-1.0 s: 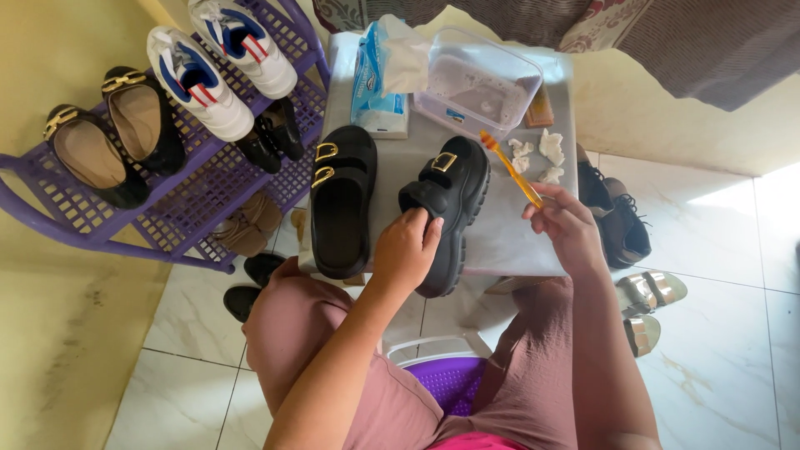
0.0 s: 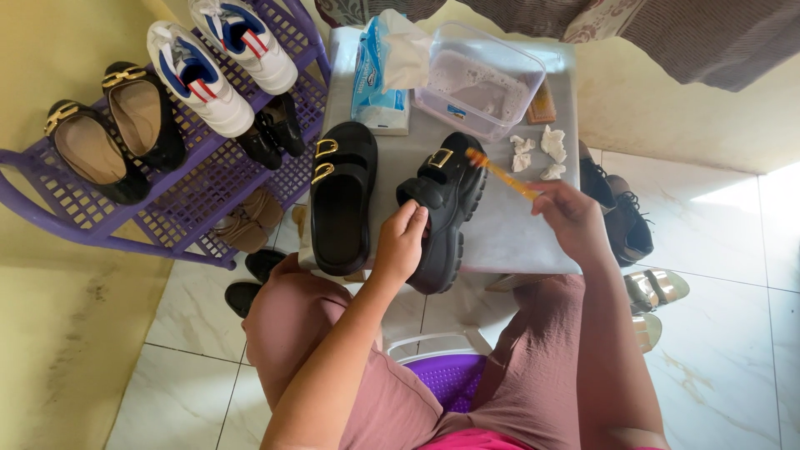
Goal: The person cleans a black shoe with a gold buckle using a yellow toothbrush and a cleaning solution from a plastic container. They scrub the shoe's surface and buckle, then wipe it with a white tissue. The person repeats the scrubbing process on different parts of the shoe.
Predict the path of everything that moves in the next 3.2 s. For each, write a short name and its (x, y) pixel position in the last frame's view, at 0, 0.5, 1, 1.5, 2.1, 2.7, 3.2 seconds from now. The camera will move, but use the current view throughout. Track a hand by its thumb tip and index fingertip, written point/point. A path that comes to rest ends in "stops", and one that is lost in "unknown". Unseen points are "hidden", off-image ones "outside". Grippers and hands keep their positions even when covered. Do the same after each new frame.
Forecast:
yellow toothbrush: (508, 179) (476, 234) (478, 231) (503, 194) (495, 209) stops
left hand: (422, 209)/(426, 221) (418, 209)/(422, 219) (420, 209)/(423, 224) (418, 208)/(420, 224) (417, 209)/(419, 219) (427, 213)/(424, 220) (415, 212)/(410, 226)
right hand: (538, 201)/(527, 196) (519, 238)/(506, 236) (517, 238)/(504, 234) (536, 213)/(525, 206) (522, 220)/(513, 212) (523, 224)/(513, 218) (526, 219)/(517, 220)

